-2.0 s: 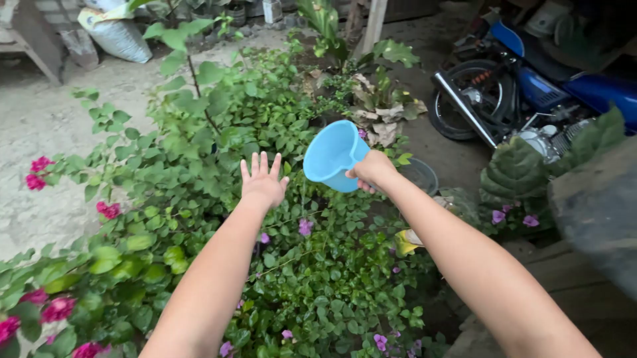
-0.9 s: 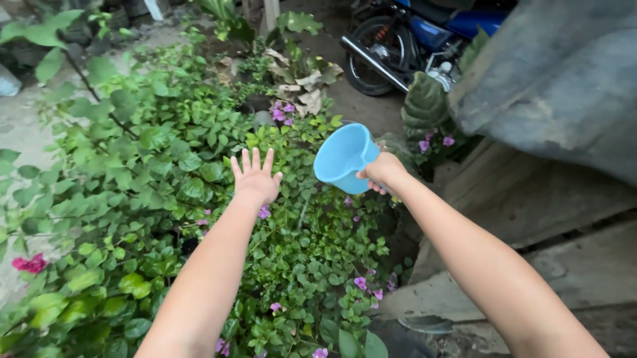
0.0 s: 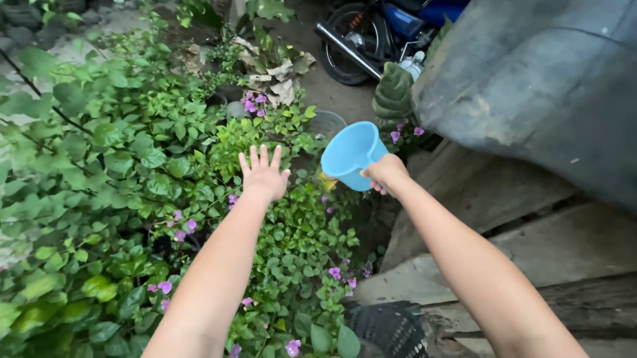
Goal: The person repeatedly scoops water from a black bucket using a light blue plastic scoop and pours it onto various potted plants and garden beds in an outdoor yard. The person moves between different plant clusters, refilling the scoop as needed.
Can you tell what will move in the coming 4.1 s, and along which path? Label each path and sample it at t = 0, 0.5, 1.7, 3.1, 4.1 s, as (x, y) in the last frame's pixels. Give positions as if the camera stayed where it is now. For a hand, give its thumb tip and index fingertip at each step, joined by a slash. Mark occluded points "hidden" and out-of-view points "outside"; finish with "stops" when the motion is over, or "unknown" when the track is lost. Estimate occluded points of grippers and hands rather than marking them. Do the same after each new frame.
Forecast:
light blue plastic scoop: (353, 156) (348, 143) (247, 165) (183, 194) (181, 194)
left hand: (288, 169)/(279, 149) (273, 174)/(261, 153) (165, 216)/(144, 196) (113, 243)/(94, 220) (115, 244)/(95, 222)
right hand: (363, 173)/(369, 183) (355, 160)/(361, 169) (267, 178)/(277, 187) (208, 211)/(217, 224) (206, 213)/(218, 225)

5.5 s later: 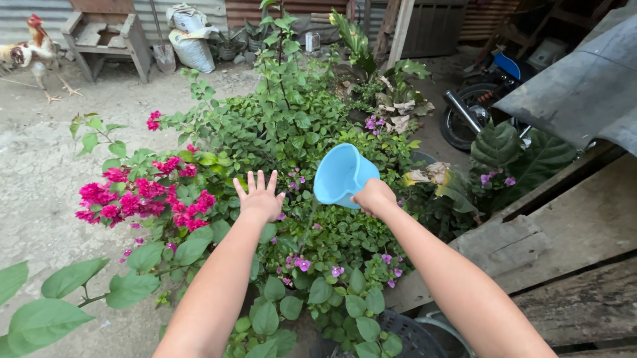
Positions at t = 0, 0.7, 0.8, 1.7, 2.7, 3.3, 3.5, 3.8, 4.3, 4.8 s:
light blue plastic scoop: (344, 176) (339, 171) (337, 169) (340, 168) (315, 162) (290, 159) (272, 162) (262, 162) (257, 158) (262, 150)
left hand: (282, 192)/(274, 173) (277, 193)/(269, 174) (276, 194)/(267, 174) (275, 193)/(267, 173) (263, 192)/(254, 173) (247, 190)/(238, 171) (239, 190)/(229, 171) (232, 189)/(221, 170) (228, 190)/(216, 171) (225, 188)/(214, 169)
right hand: (356, 200)/(363, 212) (350, 194)/(357, 206) (347, 194)/(355, 205) (350, 192)/(358, 204) (329, 188)/(336, 199) (301, 187)/(315, 182) (285, 187)/(298, 185) (279, 190)/(289, 187) (273, 186)/(283, 182) (275, 178)/(286, 175)

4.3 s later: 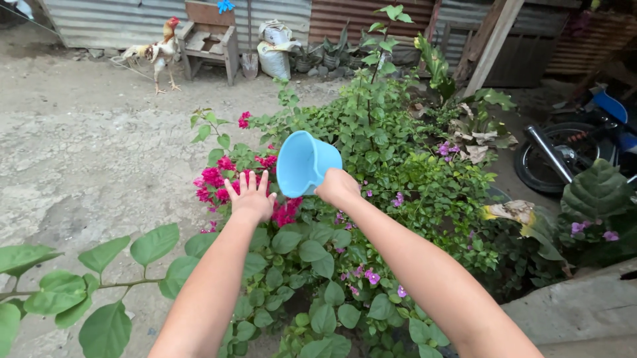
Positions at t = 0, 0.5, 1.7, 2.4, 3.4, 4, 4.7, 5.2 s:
light blue plastic scoop: (307, 165) (312, 157) (376, 170) (438, 192) (481, 196) (486, 193) (501, 200) (503, 195)
left hand: (274, 193)/(265, 174) (271, 191)/(263, 172) (315, 193)/(308, 172) (363, 206)/(357, 184) (407, 205)/(403, 186) (408, 202)/(404, 184) (432, 221)/(430, 203) (436, 219)/(434, 201)
right hand: (319, 194)/(329, 191) (321, 186)/(331, 184) (383, 198)/(393, 198) (444, 221)/(453, 224) (482, 225)/(494, 227) (491, 220)/(496, 226) (497, 229)/(507, 230) (501, 223)/(509, 221)

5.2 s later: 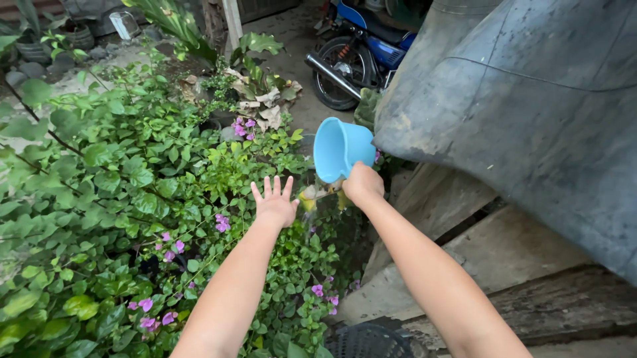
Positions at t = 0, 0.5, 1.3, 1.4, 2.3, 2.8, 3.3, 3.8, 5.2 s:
light blue plastic scoop: (342, 150) (340, 145) (338, 143) (338, 144) (340, 134) (320, 131) (267, 158) (178, 203) outside
left hand: (296, 199)/(290, 179) (296, 198)/(288, 178) (288, 196)/(280, 177) (287, 195)/(279, 176) (273, 189)/(265, 171) (259, 192)/(249, 171) (207, 225)/(193, 201) (107, 310)/(80, 285) outside
right hand: (349, 181)/(358, 172) (344, 178)/(354, 170) (342, 175)/(351, 170) (342, 176)/(352, 170) (347, 176)/(353, 164) (333, 177)/(337, 162) (296, 206)/(296, 189) (230, 250)/(228, 235) outside

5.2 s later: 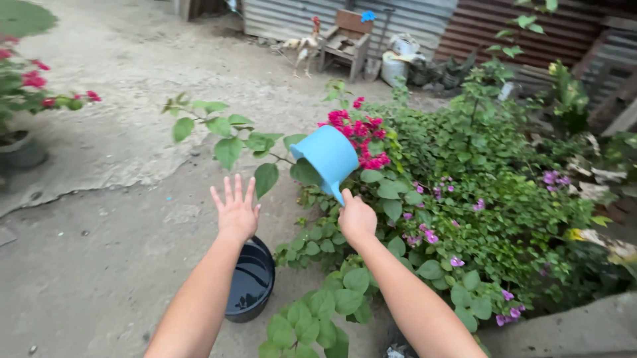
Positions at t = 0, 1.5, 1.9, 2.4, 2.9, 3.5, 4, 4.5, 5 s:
light blue plastic scoop: (325, 159) (214, 205) (206, 236) (232, 250) (226, 284) (219, 265) (255, 211) (303, 195) (364, 191)
left hand: (260, 206)/(253, 179) (158, 251)/(146, 224) (163, 271)/(154, 247) (180, 261)/(168, 244) (177, 280)/(163, 266) (171, 261)/(155, 245) (214, 206)/(206, 181) (264, 191)/(262, 161) (316, 183)/(316, 153)
right hand: (341, 210)/(345, 200) (238, 242)/(239, 230) (228, 264)/(227, 257) (247, 270)/(247, 268) (237, 298)/(239, 299) (219, 284)/(231, 286) (249, 236)/(256, 242) (295, 220)/(304, 228) (354, 215)/(362, 224)

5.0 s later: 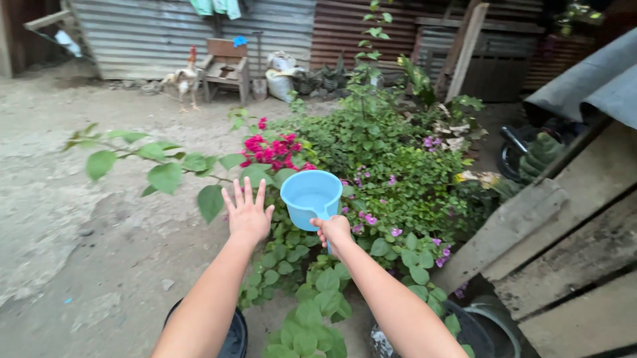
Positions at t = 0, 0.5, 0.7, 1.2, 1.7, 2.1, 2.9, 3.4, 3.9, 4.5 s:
light blue plastic scoop: (312, 199) (344, 191) (356, 190) (368, 179) (369, 173) (374, 178) (382, 174) (363, 166) (327, 167) (231, 194)
left hand: (273, 206)/(263, 182) (314, 193)/(307, 169) (325, 194)/(319, 172) (333, 179)/(328, 159) (328, 169)/(323, 152) (328, 167)/(323, 151) (329, 167)/(324, 151) (316, 172)/(310, 153) (279, 186)/(266, 165) (194, 216)/(170, 198)
right hand: (312, 220)/(319, 225) (343, 211)/(351, 216) (356, 210)/(364, 216) (368, 196)/(374, 201) (370, 188)/(374, 193) (373, 192)/(375, 198) (382, 185)/(384, 190) (364, 181)/(369, 186) (333, 185)/(339, 188) (249, 208)/(256, 208)

